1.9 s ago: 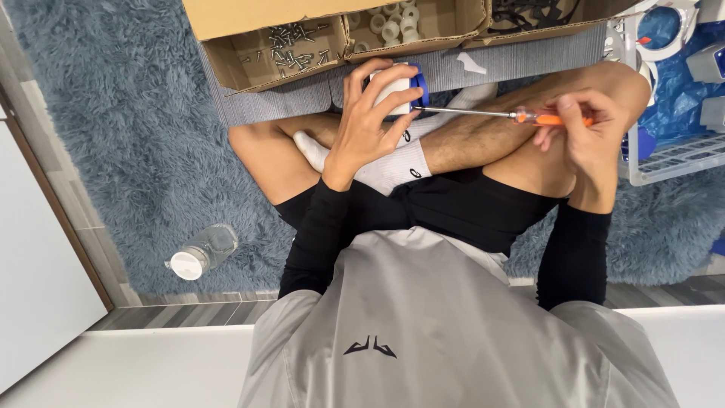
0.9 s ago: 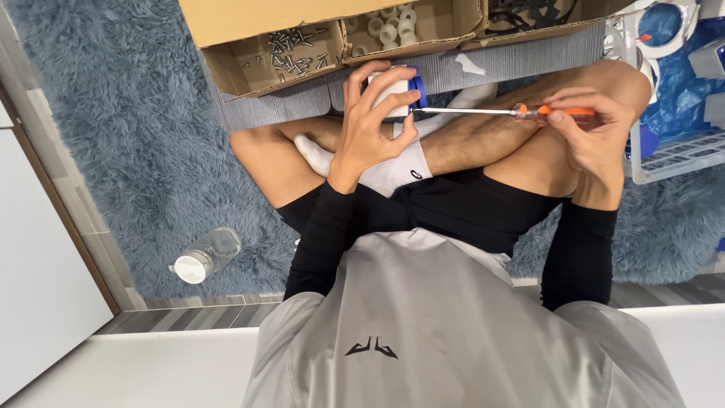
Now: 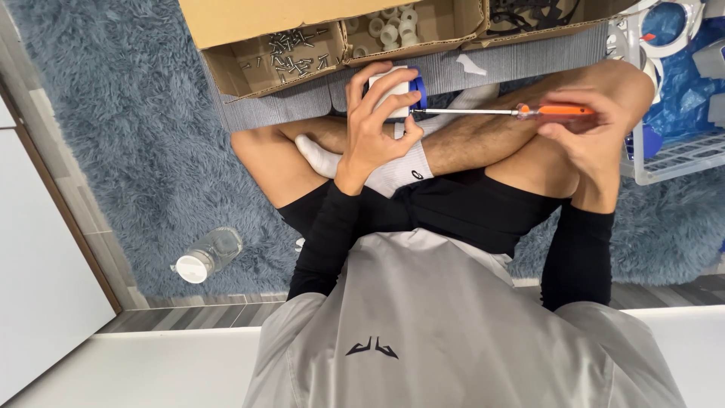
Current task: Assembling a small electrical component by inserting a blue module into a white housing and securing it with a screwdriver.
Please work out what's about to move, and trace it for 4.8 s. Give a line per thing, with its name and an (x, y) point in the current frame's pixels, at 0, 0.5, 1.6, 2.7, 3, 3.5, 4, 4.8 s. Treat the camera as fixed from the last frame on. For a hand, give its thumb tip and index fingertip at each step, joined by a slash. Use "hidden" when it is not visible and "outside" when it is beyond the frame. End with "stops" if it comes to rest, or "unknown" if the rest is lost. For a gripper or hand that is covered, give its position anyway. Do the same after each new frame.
blue and black socket module: (418, 92) (418, 91) (420, 90) (411, 85) (411, 85) (413, 88) (425, 93) (414, 165)
orange-handled screwdriver: (521, 111) (523, 110) (529, 110) (464, 147) (439, 128) (412, 128) stops
small metal screw: (416, 111) (417, 109) (420, 106) (271, 62) hidden hidden hidden hidden
left hand: (408, 112)/(418, 100) (409, 111)/(417, 101) (418, 105)/(420, 99) (263, 64)/(252, 83) (381, 114)/(369, 103) (397, 115)/(392, 87) (389, 109)/(387, 84) (390, 163)/(412, 148)
right hand: (537, 127)/(550, 94) (548, 118)/(561, 103) (572, 111)/(563, 104) (486, 148)/(485, 138) (451, 136)/(450, 127) (416, 130)/(424, 82) (415, 119)/(435, 83) (411, 189)/(421, 141)

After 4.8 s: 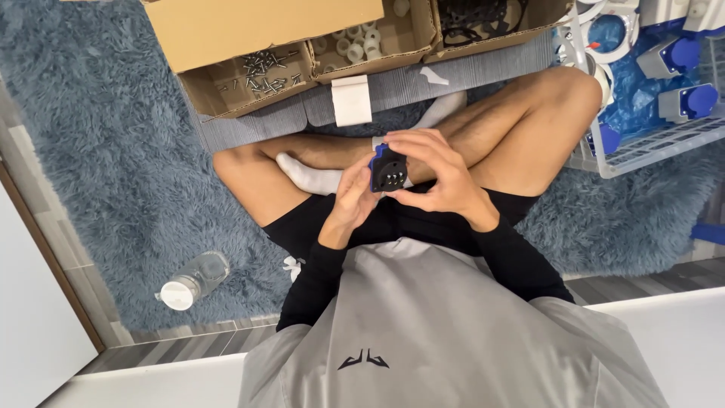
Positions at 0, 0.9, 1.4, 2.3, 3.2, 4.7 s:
blue and black socket module: (389, 169) (364, 174) (368, 174) (339, 171) (334, 179) (333, 177)
orange-handled screwdriver: (382, 132) (382, 132) (406, 140) (419, 173) (415, 173) (407, 175)
left hand: (367, 169)/(387, 154) (350, 184)/(364, 153) (354, 188)/(369, 152) (343, 200)/(332, 141) (360, 173)/(335, 155) (352, 164)/(335, 157)
right hand: (385, 190)/(390, 143) (550, 26)/(544, 30) (400, 145)/(402, 131) (420, 176)/(408, 165) (411, 173)/(407, 167) (404, 171)/(389, 175)

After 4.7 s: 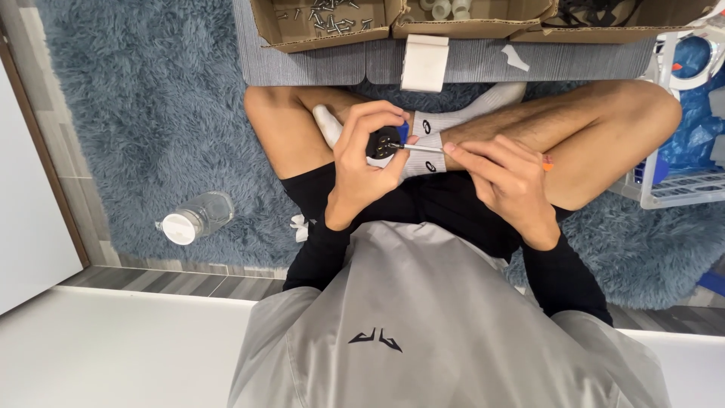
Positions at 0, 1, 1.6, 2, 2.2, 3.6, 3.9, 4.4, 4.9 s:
blue and black socket module: (387, 141) (384, 133) (384, 134) (389, 137) (388, 140) (388, 146) (395, 147) (391, 153) (391, 159)
orange-handled screwdriver: (476, 156) (466, 163) (469, 159) (477, 157) (467, 169) (479, 155) (500, 156) (477, 166) (462, 174)
left hand: (414, 131)/(402, 118) (412, 127)/(401, 112) (410, 129)/(400, 111) (408, 138)/(400, 117) (410, 139)/(402, 123) (414, 138)/(403, 123) (421, 151)/(412, 133) (414, 148)/(410, 138) (413, 158)/(411, 146)
right hand: (465, 151)/(448, 152) (446, 158)/(435, 154) (449, 153)/(436, 153) (462, 147)/(441, 150) (444, 164)/(430, 161) (447, 152)/(445, 145) (464, 148)/(452, 141) (450, 158)/(442, 150) (446, 166)/(434, 159)

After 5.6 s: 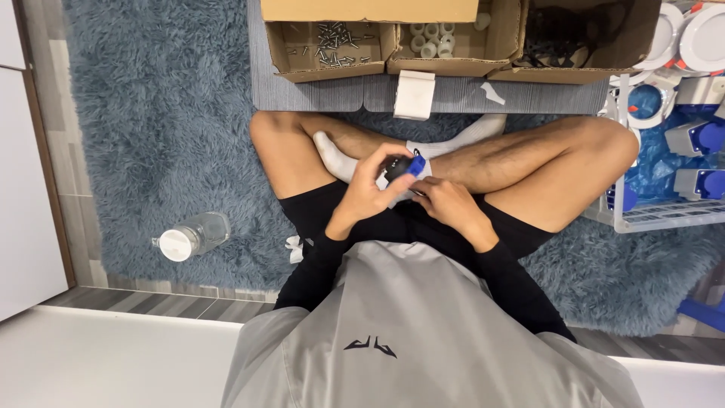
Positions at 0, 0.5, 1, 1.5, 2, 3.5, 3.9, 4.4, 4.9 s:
blue and black socket module: (404, 169) (420, 177) (426, 190) (435, 199) (422, 191) (421, 174) (416, 170) (423, 167) (424, 169)
left hand: (416, 177)/(413, 151) (408, 164)/(431, 154) (413, 164)/(437, 167) (426, 183)/(444, 203) (418, 180)/(439, 175) (423, 192)/(421, 153) (412, 171)/(419, 144) (423, 191)/(412, 136) (424, 189)/(418, 150)
right hand: (415, 199)/(414, 190) (406, 210)/(419, 154) (417, 214)/(431, 167) (478, 181)/(453, 177) (405, 207)/(425, 167) (441, 175)/(437, 151) (429, 185)/(430, 164) (445, 172)/(443, 151) (443, 176)/(442, 149)

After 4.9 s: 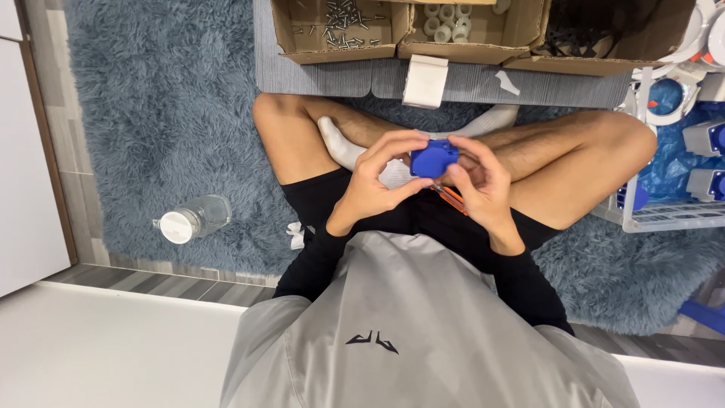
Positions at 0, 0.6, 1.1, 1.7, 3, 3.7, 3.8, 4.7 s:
left hand: (432, 180)/(428, 139) (433, 178)/(429, 138) (434, 177)/(433, 135) (426, 166)/(428, 130) (435, 188)/(424, 127) (431, 181)/(416, 127) (425, 169)/(417, 120) (432, 178)/(423, 131)
right hand: (452, 167)/(452, 138) (461, 165)/(451, 136) (464, 162)/(460, 134) (447, 169)/(452, 152) (445, 165)/(448, 139) (444, 167)/(445, 151) (442, 166)/(443, 158) (446, 163)/(447, 138)

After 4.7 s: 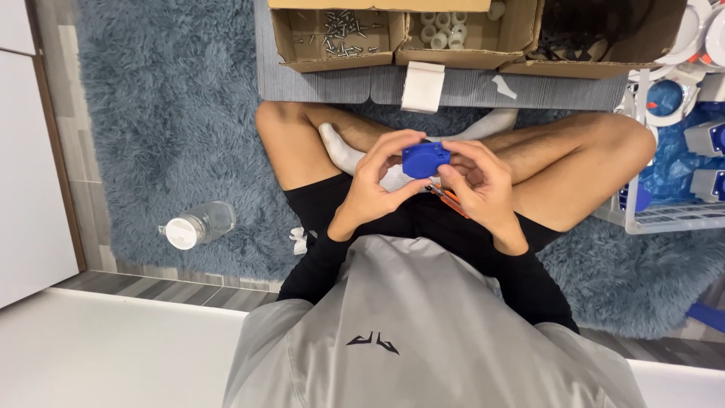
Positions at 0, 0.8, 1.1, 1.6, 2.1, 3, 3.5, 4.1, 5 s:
white plastic housing: (423, 87) (423, 87) (423, 87) (423, 87) (424, 95) (447, 160) (441, 159) (429, 133) (429, 143)
blue and black socket module: (425, 160) (368, 9) outside hidden hidden hidden hidden hidden hidden
left hand: (430, 181)/(420, 135) (381, 29)/outside outside (433, 106)/(413, 71) (431, 115)/(407, 84) (410, 156)/(441, 132) (410, 150)/(442, 124) (429, 165)/(423, 92) (414, 140)/(431, 101)
right hand: (444, 166)/(445, 141) (483, 146)/(479, 135) (480, 141)/(477, 135) (466, 142)/(462, 135) (453, 123)/(444, 111) (429, 185)/(474, 125) (422, 176)/(466, 126) (428, 162)/(456, 110) (429, 167)/(445, 125)

